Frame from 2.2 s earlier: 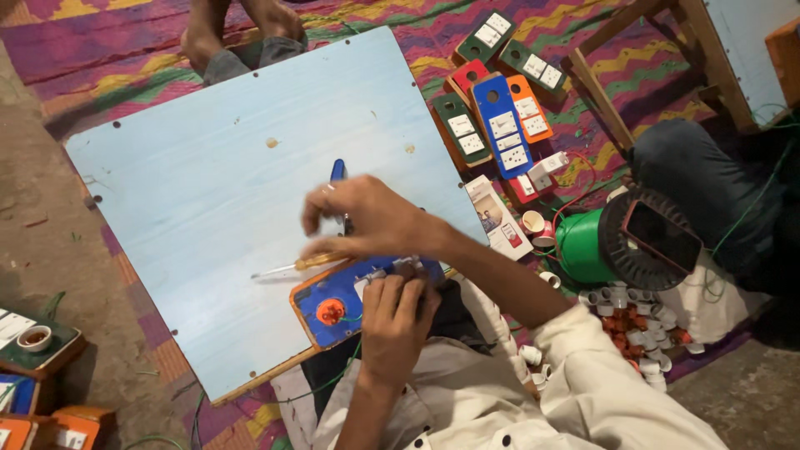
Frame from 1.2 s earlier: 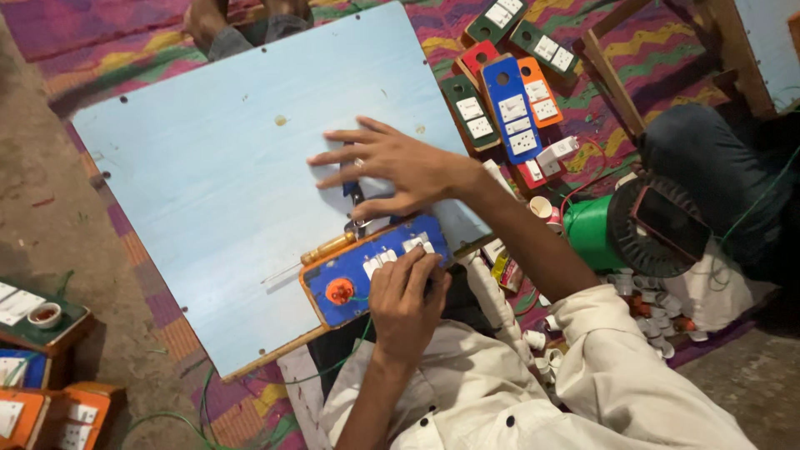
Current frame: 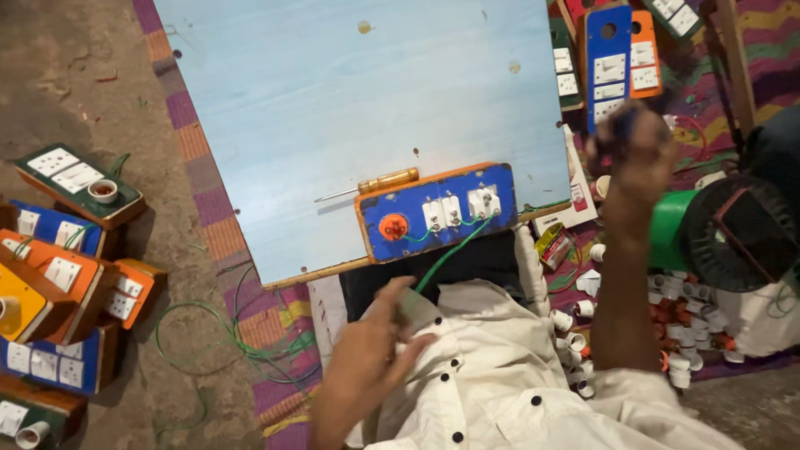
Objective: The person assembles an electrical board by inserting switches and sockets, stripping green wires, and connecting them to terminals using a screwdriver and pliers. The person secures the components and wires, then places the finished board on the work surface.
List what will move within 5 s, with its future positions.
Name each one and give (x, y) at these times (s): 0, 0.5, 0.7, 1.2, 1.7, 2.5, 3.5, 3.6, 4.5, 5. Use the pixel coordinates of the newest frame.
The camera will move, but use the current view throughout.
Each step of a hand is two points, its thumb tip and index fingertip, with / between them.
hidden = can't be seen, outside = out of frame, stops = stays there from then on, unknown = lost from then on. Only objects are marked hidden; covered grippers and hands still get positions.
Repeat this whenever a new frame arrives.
blue-handled wire stripper pliers: (618, 132) (409, 270) (407, 264) (411, 271) (432, 302) (528, 259) (564, 191) (523, 149) (408, 49) (408, 49)
long green wire: (425, 278) (360, 243) (368, 241) (376, 248) (399, 287) (367, 271) (376, 272) (374, 273) (432, 235) (443, 235)
left hand: (430, 341)/(408, 280) (377, 249)/(367, 232) (384, 247)/(370, 239) (389, 244)/(376, 241) (395, 299)/(392, 283) (477, 252)/(431, 268) (525, 250)/(456, 241) (492, 266)/(455, 230) (421, 236)/(417, 220) (435, 231)/(431, 227)
right hand: (656, 112)/(611, 130) (410, 297)/(398, 288) (408, 292)/(393, 280) (398, 292)/(392, 280) (431, 318)/(432, 286) (509, 261)/(530, 213) (525, 219)/(538, 177) (493, 172)/(516, 116) (447, 230)/(459, 221) (449, 235)/(459, 230)

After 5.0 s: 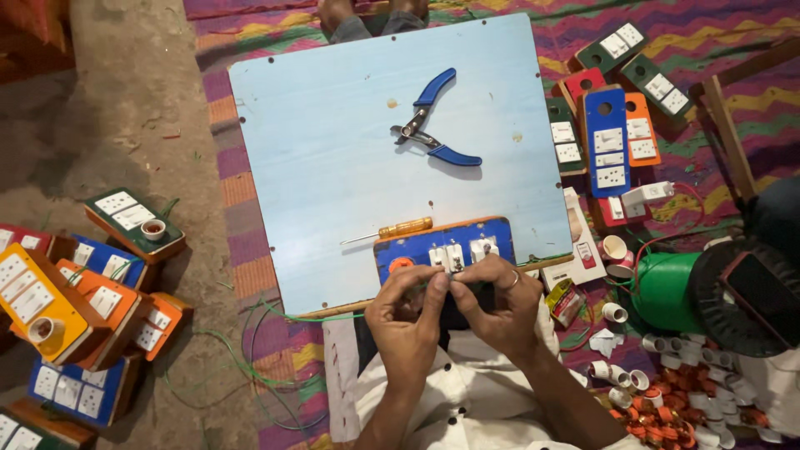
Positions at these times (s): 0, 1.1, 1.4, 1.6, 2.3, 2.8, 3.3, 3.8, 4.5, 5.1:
yellow-handled screwdriver: (392, 231) (392, 231) (392, 231) (392, 231) (392, 231) (392, 231) (392, 231) (392, 231) (458, 209) (441, 268)
long green wire: (448, 278) (382, 311) (382, 318) (385, 318) (376, 315) (377, 316) (378, 317) (367, 322) (360, 319) (411, 301)
left hand: (442, 276)/(439, 273) (482, 290)/(483, 288) (484, 304)/(488, 288) (483, 310)/(491, 295) (472, 299)/(482, 285) (467, 294)/(475, 284) (473, 296)/(478, 289) (458, 319)/(461, 309) (426, 293)/(418, 281) (428, 279)/(384, 265)
right hand: (455, 281)/(464, 277) (519, 292)/(513, 281) (528, 304)/(534, 292) (529, 305)/(509, 298) (517, 295)/(502, 281) (514, 305)/(510, 290) (504, 295)/(505, 283) (443, 249)/(439, 232) (453, 212)/(460, 179) (423, 280)/(421, 271)

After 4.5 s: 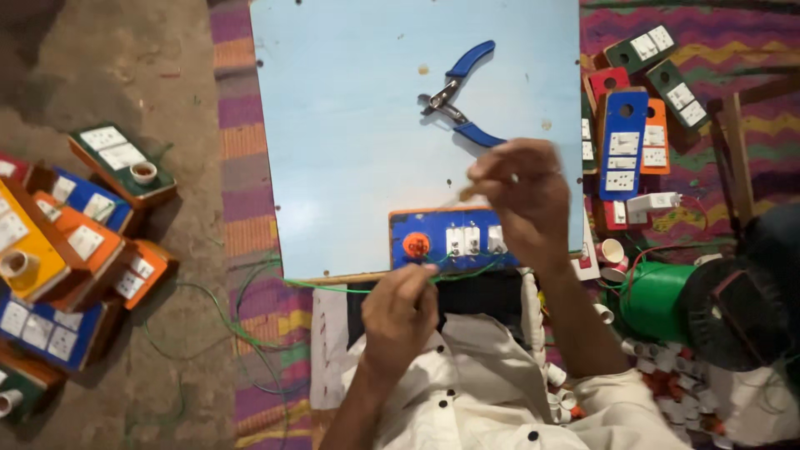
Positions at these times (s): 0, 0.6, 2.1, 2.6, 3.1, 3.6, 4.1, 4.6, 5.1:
yellow-handled screwdriver: (481, 190) (458, 249) (619, 300) (492, 292) (489, 280) (468, 271) (460, 267) (451, 264) (446, 267)
long green wire: (362, 291) (414, 279) (466, 271) (447, 276) (431, 295) (435, 296) (432, 291) (429, 291) (329, 296)
left hand: (431, 273)/(429, 260) (434, 259)/(391, 240) (438, 282)/(442, 260) (442, 283)/(440, 276) (412, 253)/(404, 236) (419, 262)/(396, 226) (418, 261)/(397, 227) (418, 261)/(399, 229) (418, 260)/(399, 239)
right hand: (475, 193)/(488, 159) (437, 259)/(437, 250) (555, 278)/(562, 264) (454, 297)/(451, 274) (452, 266)/(456, 252) (439, 262)/(444, 249) (444, 257)/(443, 245) stops

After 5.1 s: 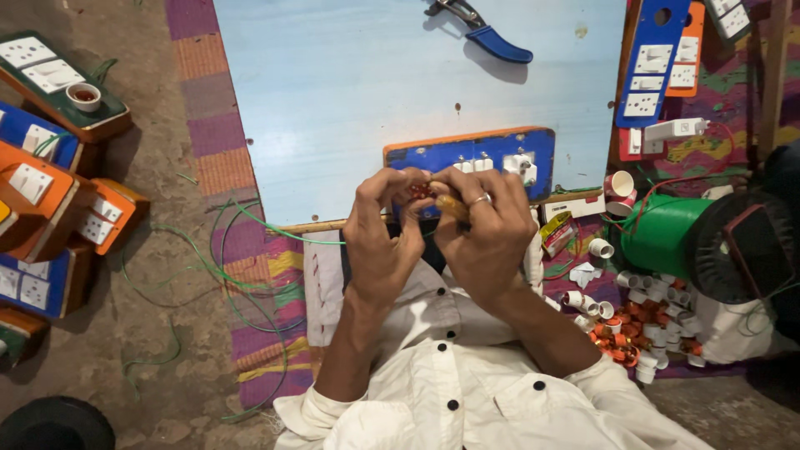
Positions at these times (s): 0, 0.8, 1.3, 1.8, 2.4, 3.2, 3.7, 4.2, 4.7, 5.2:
blue-handled wire stripper pliers: (469, 18) (469, 18) (469, 18) (469, 18) (469, 18) (469, 18) (469, 18) (469, 18) (469, 18) (462, 93)
yellow-handled screwdriver: (451, 206) (484, 195) (449, 209) (442, 206) (454, 213) (469, 220) (516, 202) (476, 177) (440, 154) (405, 132)
long green wire: (319, 241) (325, 242) (331, 241) (331, 239) (323, 240) (295, 237) (295, 237) (398, 250) (476, 231) (433, 138)
left hand: (418, 198)/(397, 174) (437, 194)/(397, 157) (433, 214)/(419, 165) (426, 203)/(400, 162) (451, 214)/(416, 185) (424, 214)/(463, 191) (431, 203)/(453, 148) (344, 250)/(335, 232) (469, 271)/(457, 246) (446, 204)/(445, 172)
right hand: (451, 199)/(446, 177) (483, 202)/(496, 186) (438, 226)/(442, 222) (426, 223)/(420, 207) (426, 238)/(409, 233) (430, 224)/(465, 203) (521, 214)/(539, 195) (362, 287)/(352, 279) (507, 134)/(499, 97) (459, 57)/(430, 14)

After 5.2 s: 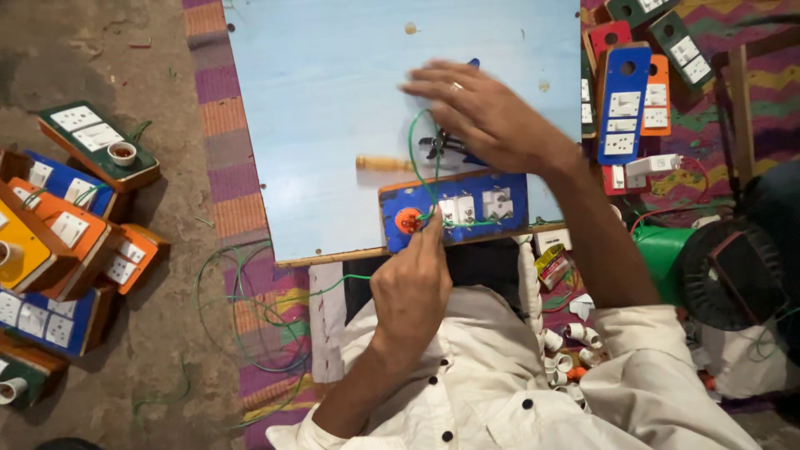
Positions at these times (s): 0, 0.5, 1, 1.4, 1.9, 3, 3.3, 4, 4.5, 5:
blue-handled wire stripper pliers: (448, 143) (595, 143) (502, 265) (512, 293) (502, 266) (500, 262) (482, 111) (450, 73) stops
long green wire: (422, 181) (464, 216) (486, 243) (473, 302) (240, 266) stops
short green wire piece: hidden hidden hidden hidden (451, 221) (442, 231) (470, 204) (515, 247) (407, 264) (396, 254)
left hand: (438, 240)/(435, 211) (449, 237)/(454, 223) (478, 261)/(476, 252) (467, 236)/(488, 227) (450, 232)/(453, 220) (474, 246)/(432, 251) (442, 225)/(451, 221) (499, 259)/(503, 250) (495, 256)/(503, 243) (473, 261)/(478, 248)
right hand: (441, 114)/(417, 81) (600, 151)/(566, 146) (493, 280)/(494, 240) (496, 294)/(498, 277) (481, 276)/(481, 233) (492, 287)/(486, 233) (467, 178)/(487, 102) (565, 234)/(558, 199) (522, 201)/(548, 209) (555, 207)/(538, 208)

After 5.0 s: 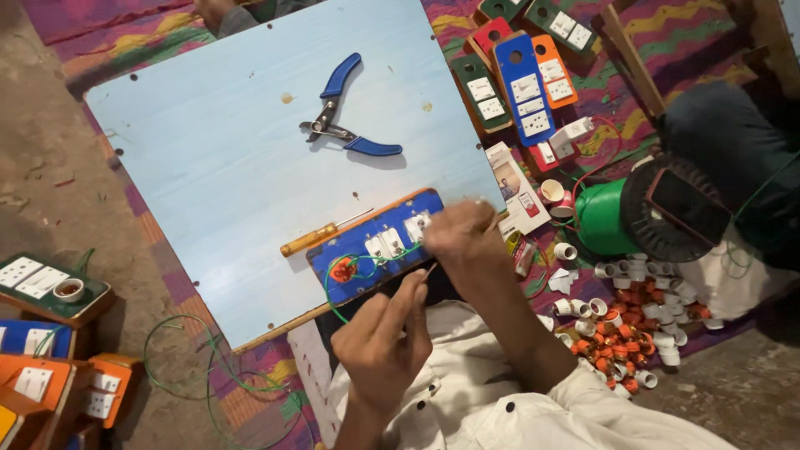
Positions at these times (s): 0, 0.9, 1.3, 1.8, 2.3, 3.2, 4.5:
yellow-handled screwdriver: (319, 235) (324, 221) (436, 246) (446, 252) (485, 216) (458, 276) (465, 244)
short green wire piece: (335, 306) (369, 302) (359, 267) (369, 274) (382, 297) (390, 262) (372, 293)
left hand: (411, 286)/(409, 274) (312, 265)/(331, 259) (381, 260)/(362, 259) (386, 268)/(367, 269) (398, 268)/(369, 257) (414, 247)/(397, 247) (350, 279)/(338, 274)
right hand: (464, 213)/(453, 218) (327, 221)/(319, 209) (413, 257)/(418, 241) (421, 255)/(430, 241) (462, 216)/(489, 178) (451, 287)/(453, 274) (416, 240)/(431, 237)

